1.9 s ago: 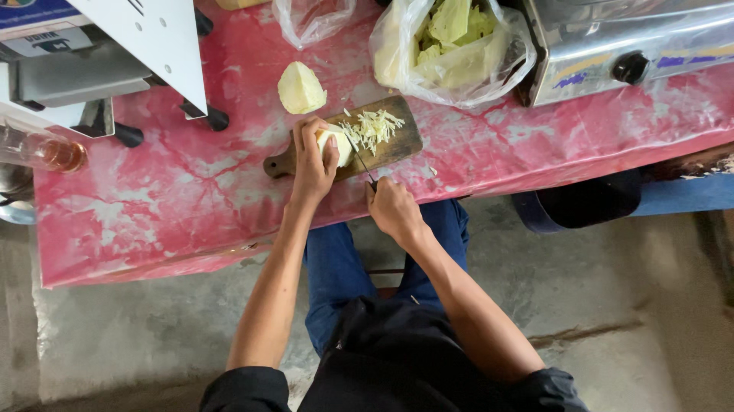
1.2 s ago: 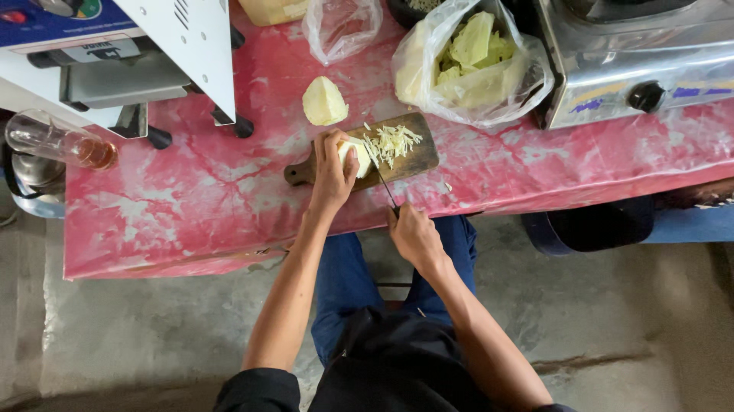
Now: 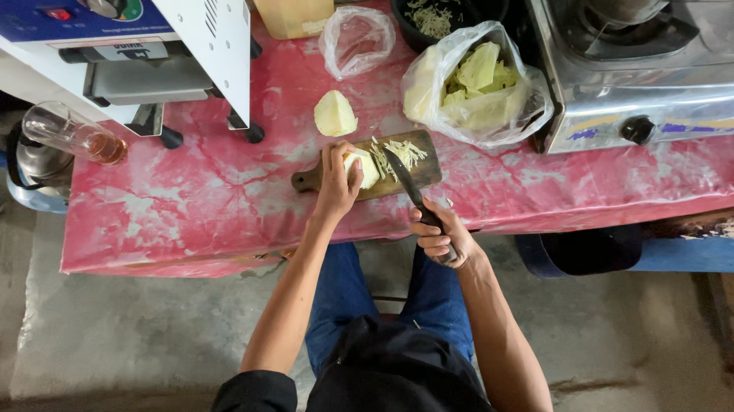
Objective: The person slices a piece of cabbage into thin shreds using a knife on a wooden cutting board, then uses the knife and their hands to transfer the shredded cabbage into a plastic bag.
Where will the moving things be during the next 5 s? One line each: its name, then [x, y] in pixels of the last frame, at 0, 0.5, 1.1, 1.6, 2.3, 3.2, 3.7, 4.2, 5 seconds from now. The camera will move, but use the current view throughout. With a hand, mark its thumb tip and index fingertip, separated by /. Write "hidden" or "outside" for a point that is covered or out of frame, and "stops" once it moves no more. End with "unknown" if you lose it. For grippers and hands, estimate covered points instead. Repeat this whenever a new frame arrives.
black-handled kitchen knife: [415, 197] [416, 200] [418, 208] [423, 210] [411, 200] [384, 194] stops
right hand: [428, 199]/[421, 216] [426, 202]/[416, 222] [431, 216]/[422, 238] [432, 222]/[424, 242] [410, 219]/[413, 231] [383, 213]/[396, 220] stops

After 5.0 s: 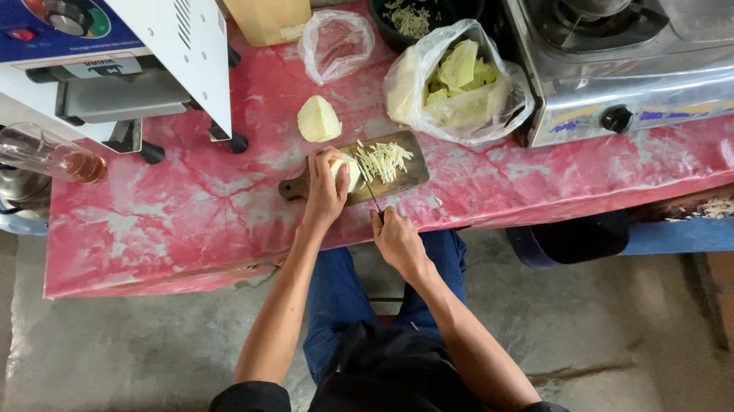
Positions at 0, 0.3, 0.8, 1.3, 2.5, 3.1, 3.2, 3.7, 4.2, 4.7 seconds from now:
right hand: [373, 213]/[388, 224] [374, 213]/[389, 224] [375, 214]/[389, 225] [381, 225]/[396, 236] [371, 215]/[381, 218] [369, 213]/[382, 224] [370, 213]/[382, 224] [373, 217]/[380, 218] [377, 223]/[375, 208] [372, 219]/[379, 212]

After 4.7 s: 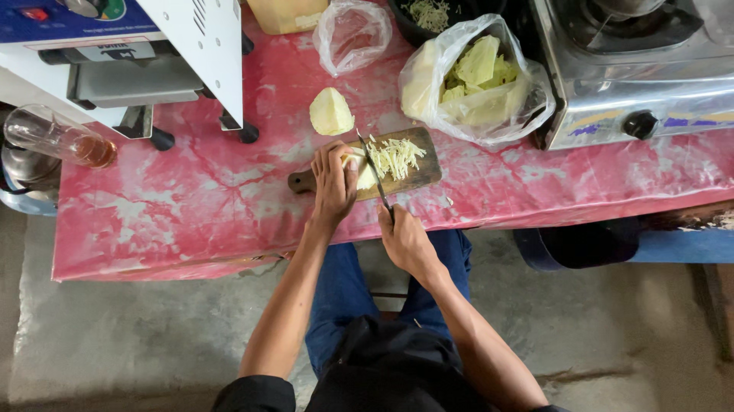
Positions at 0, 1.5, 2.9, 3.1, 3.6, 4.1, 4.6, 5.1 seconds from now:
black-handled kitchen knife: [380, 185] [390, 195] [399, 187] [408, 189] [420, 185] [415, 179] [409, 166] [424, 166]
left hand: [353, 162]/[350, 149] [364, 164]/[362, 150] [362, 161]/[355, 149] [362, 162]/[354, 149] [364, 162]/[354, 149] [372, 164]/[355, 147] [371, 163]/[353, 146] [370, 180]/[340, 139]
right hand: [382, 217]/[390, 210] [390, 210]/[402, 222] [404, 218]/[404, 216] [407, 208]/[411, 217] [419, 201]/[423, 224] [411, 202]/[422, 197] [406, 192]/[414, 170] [422, 186]/[445, 154]

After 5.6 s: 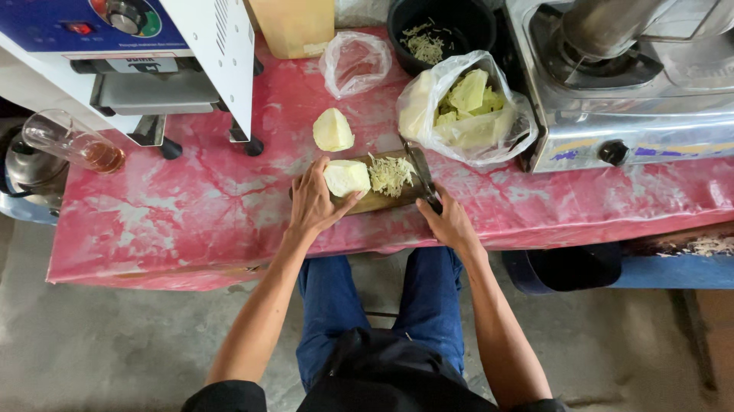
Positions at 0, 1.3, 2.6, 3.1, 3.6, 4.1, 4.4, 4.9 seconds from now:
black-handled kitchen knife: [424, 183] [433, 184] [431, 191] [426, 176] [440, 141] [429, 176] [430, 181] [431, 183]
wooden cutting board: [372, 183] [372, 188] [368, 193] [359, 182] [368, 143] [370, 181] [371, 185] [364, 191]
cabbage wedge with flat cut face: [346, 177] [345, 181] [334, 179] [328, 164] [338, 126] [342, 170] [347, 174] [345, 180]
pile of shredded cabbage: [391, 175] [390, 178] [385, 185] [375, 172] [387, 131] [386, 171] [388, 176] [384, 181]
left hand: [359, 195]/[326, 158] [348, 204]/[319, 167] [332, 198]/[308, 171] [322, 180]/[295, 152] [339, 143]/[311, 109] [345, 185]/[321, 153] [348, 192]/[324, 157] [342, 196]/[321, 164]
right hand: [419, 200]/[436, 181] [425, 202]/[428, 198] [424, 212]/[424, 199] [419, 196]/[420, 200] [432, 159]/[432, 165] [426, 197]/[429, 198] [426, 202]/[428, 204] [425, 203]/[428, 201]

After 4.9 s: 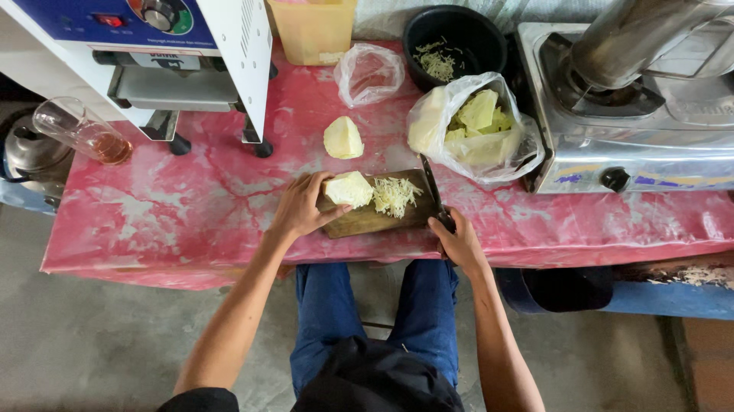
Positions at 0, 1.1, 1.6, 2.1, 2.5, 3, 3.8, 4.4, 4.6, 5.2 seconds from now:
black-handled kitchen knife: [437, 200] [434, 201] [435, 199] [436, 202] [435, 202] [442, 206] [440, 189] [548, 17] [559, 14] [495, 56]
wooden cutting board: [375, 204] [375, 204] [375, 204] [375, 204] [370, 209] [368, 216] [358, 206] [454, 21] [457, 26] [462, 37]
cabbage wedge with flat cut face: [349, 190] [300, 168] [307, 166] [328, 168] stops
pile of shredded cabbage: [395, 196] [395, 196] [395, 196] [395, 196] [390, 198] [391, 202] [371, 193] [448, 26] [448, 35] [461, 57]
left hand: [349, 207]/[330, 174] [292, 167]/[284, 154] [309, 180]/[282, 150] [319, 200]/[282, 163] [317, 234]/[310, 197] [316, 246]/[309, 213] [287, 219]/[285, 205] [392, 27]/[382, 24] [410, 25]/[400, 20] [429, 21]/[424, 12]
right hand: [430, 220]/[433, 218] [426, 221]/[433, 219] [426, 220]/[435, 218] [427, 220]/[436, 221] [427, 221]/[438, 226] [429, 223]/[437, 231] [429, 208]/[434, 216] [539, 40]/[543, 33] [553, 36]/[555, 30] [501, 63]/[493, 61]

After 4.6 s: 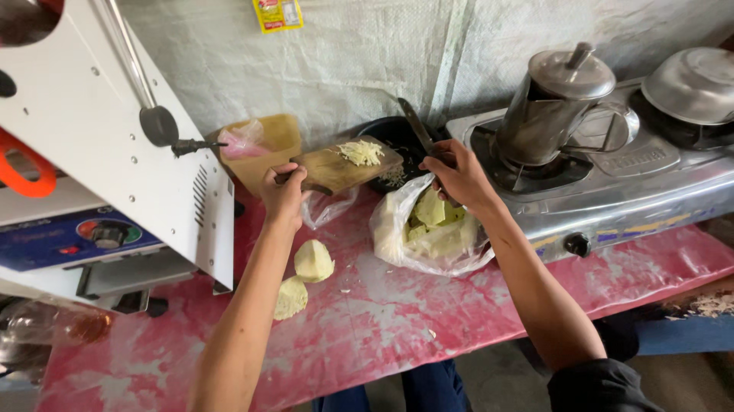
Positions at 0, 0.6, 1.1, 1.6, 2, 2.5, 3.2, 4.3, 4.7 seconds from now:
black-handled kitchen knife: [427, 141] [394, 173] [398, 168] [399, 176] [398, 171] [407, 222] [389, 342] [344, 364] [345, 356]
wooden cutting board: [344, 165] [358, 166] [356, 169] [354, 168] [346, 168] [301, 200] [303, 363] [298, 375] [298, 375]
cabbage wedge with flat cut face: [289, 298] [289, 298] [289, 298] [289, 298] [289, 298] [289, 298] [289, 298] [242, 315] [232, 325]
pile of shredded cabbage: [360, 152] [383, 162] [393, 171] [377, 172] stops
left hand: [304, 170]/[295, 168] [327, 157]/[321, 151] [325, 157]/[319, 152] [325, 156]/[318, 151] [312, 163]/[305, 157] [250, 223]/[239, 222] [241, 374]/[234, 369] [242, 351]/[193, 324] [228, 366]/[195, 339]
right hand: [428, 161]/[431, 152] [401, 180]/[396, 177] [402, 177]/[402, 175] [401, 182]/[401, 181] [401, 180]/[400, 176] [417, 240]/[410, 233] [393, 369]/[392, 354] [350, 389]/[356, 367] [350, 382]/[358, 366]

